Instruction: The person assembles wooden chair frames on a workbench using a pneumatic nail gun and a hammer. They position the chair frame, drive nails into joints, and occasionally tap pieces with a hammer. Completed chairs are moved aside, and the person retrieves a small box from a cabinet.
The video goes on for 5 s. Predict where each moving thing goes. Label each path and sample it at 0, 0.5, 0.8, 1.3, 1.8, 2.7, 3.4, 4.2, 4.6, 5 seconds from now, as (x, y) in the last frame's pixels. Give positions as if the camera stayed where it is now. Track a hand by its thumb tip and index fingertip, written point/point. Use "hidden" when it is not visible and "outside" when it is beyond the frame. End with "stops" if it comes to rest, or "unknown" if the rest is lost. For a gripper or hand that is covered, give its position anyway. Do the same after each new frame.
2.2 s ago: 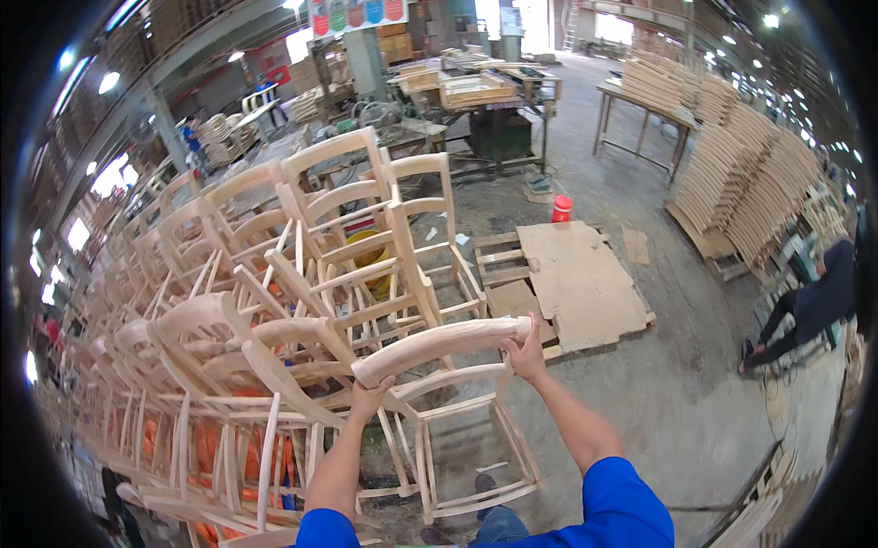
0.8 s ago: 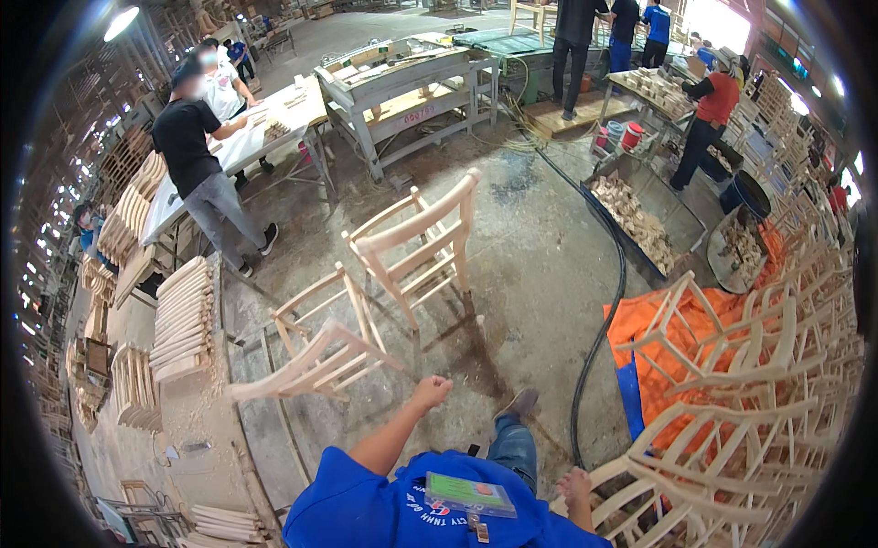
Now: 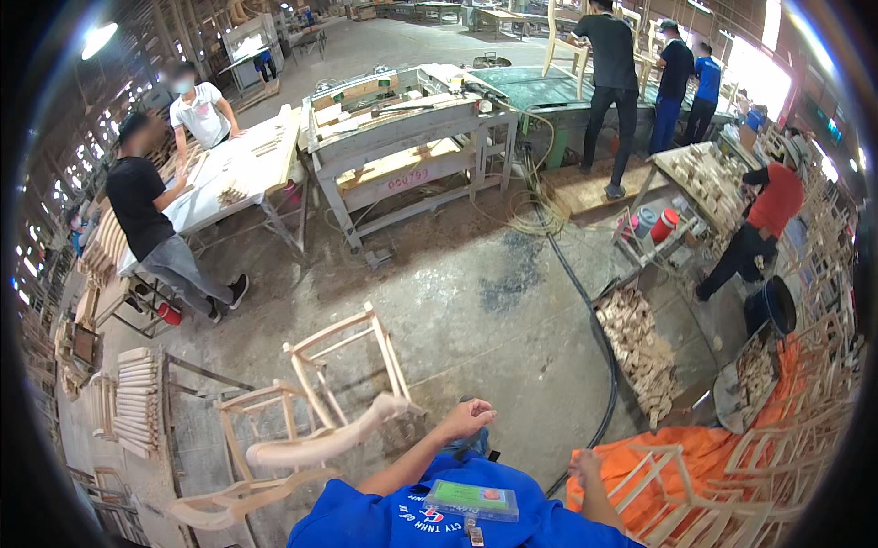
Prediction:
open yellow-green cardboard box: hidden hidden (461, 88) (461, 88) (468, 133) (489, 309) (391, 526) outside outside outside
left hand: (505, 410)/(501, 404) (476, 262)/(465, 265) (451, 256)/(447, 270) (426, 211)/(427, 211) (500, 200)/(509, 211) (599, 313)/(602, 313) outside/(526, 540) outside unknown
right hand: (591, 444)/(585, 448) (575, 328)/(573, 337) (570, 221)/(570, 227) (480, 81)/(479, 83) (447, 90)/(446, 84) (509, 284)/(493, 282) (407, 539)/(395, 521) unknown

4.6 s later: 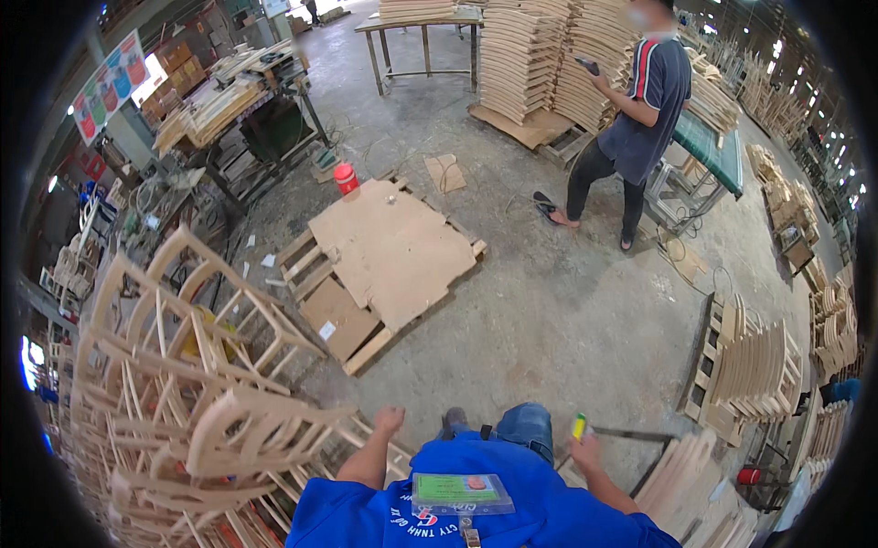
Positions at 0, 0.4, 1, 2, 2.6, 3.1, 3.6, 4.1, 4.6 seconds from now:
open yellow-green cardboard box: (579, 427) (602, 281) (494, 102) (368, 56) (349, 60) (335, 50) (319, 46) (282, 44) (271, 46)
left hand: (411, 404)/(406, 413) (463, 238)/(463, 249) (427, 143)/(426, 152) (359, 87)/(361, 90) (327, 47)/(327, 53) (298, 51)/(296, 56) (281, 44)/(280, 48) (270, 41)/(269, 45) (249, 46)/(248, 49)
right hand: (567, 436)/(577, 442) (591, 274)/(601, 277) (493, 95)/(498, 93) (370, 48)/(372, 49) (346, 55)/(348, 55) (333, 44)/(334, 44) (312, 43)/(315, 43) (281, 41)/(282, 41) (268, 44)/(269, 45)

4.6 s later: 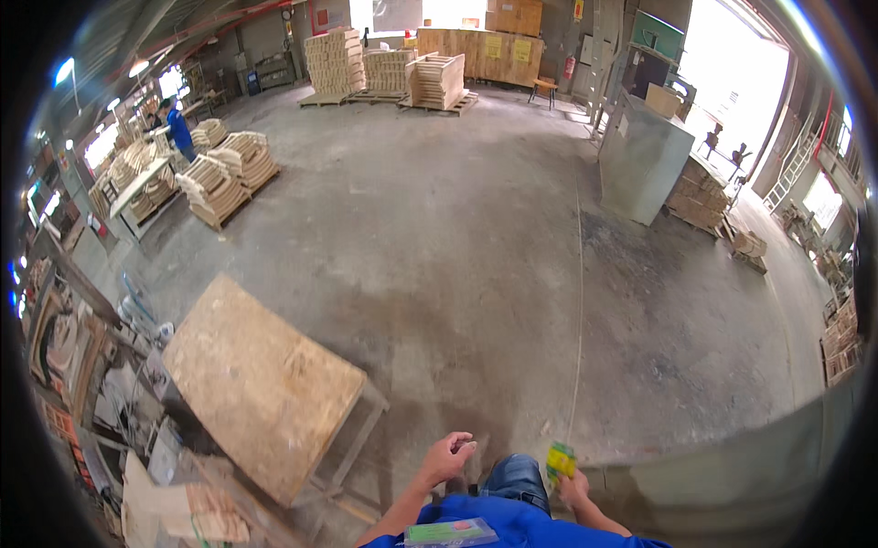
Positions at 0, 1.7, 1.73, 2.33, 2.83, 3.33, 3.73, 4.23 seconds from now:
open yellow-green cardboard box: (561, 462) (529, 107) (528, 107) (533, 104) (506, 68) (488, 61) (470, 59) (446, 52)
left hand: (474, 446)/(468, 437) (479, 129)/(477, 132) (478, 127)/(476, 130) (490, 82)/(488, 85) (497, 69)/(493, 73) (485, 61)/(486, 64) (468, 57)/(468, 60) (444, 51)/(444, 53)
right hand: (556, 474)/(557, 472) (527, 111)/(529, 113) (526, 108)/(527, 110) (528, 103)/(530, 106) (505, 70)/(507, 70) (493, 61)/(492, 61) (479, 55)/(479, 56) (451, 48)/(451, 50)

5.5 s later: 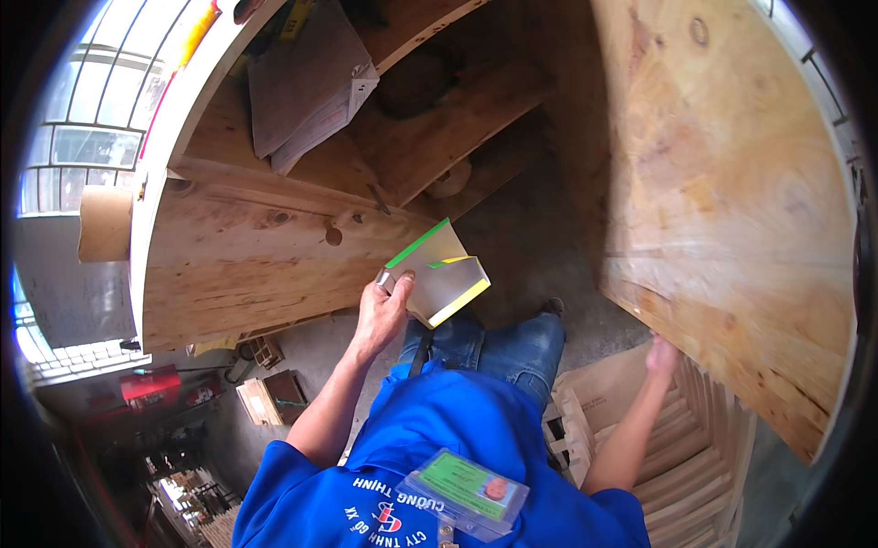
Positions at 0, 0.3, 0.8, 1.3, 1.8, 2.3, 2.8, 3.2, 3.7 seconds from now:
open yellow-green cardboard box: (436, 274) (419, 218) (514, 133) (577, 214) (566, 92) (620, 190) (619, 234) (614, 221) (617, 121)
wooden cabinet door: (720, 226) (721, 195) (700, 81) stops
small yellow printed box: (295, 21) (295, 21) (295, 21) (355, 40) (483, 105) (561, 183) (570, 220) (560, 202) (535, 96)
left hand: (411, 276)/(417, 278) (383, 218)/(392, 222) (368, 50)/(368, 71) (280, 23)/(275, 17) (478, 153)/(493, 116) (275, 33)/(279, 22) (277, 19)/(282, 8) (283, 12)/(287, 2) (285, 8)/outside
right hand: (666, 321)/(676, 311) (692, 314)/(694, 309) (535, 144)/(537, 131) (588, 231)/(591, 219) (589, 133)/(580, 110) (622, 206)/(623, 198) (617, 254)/(620, 251) (615, 241)/(618, 237) (630, 146)/(629, 133)

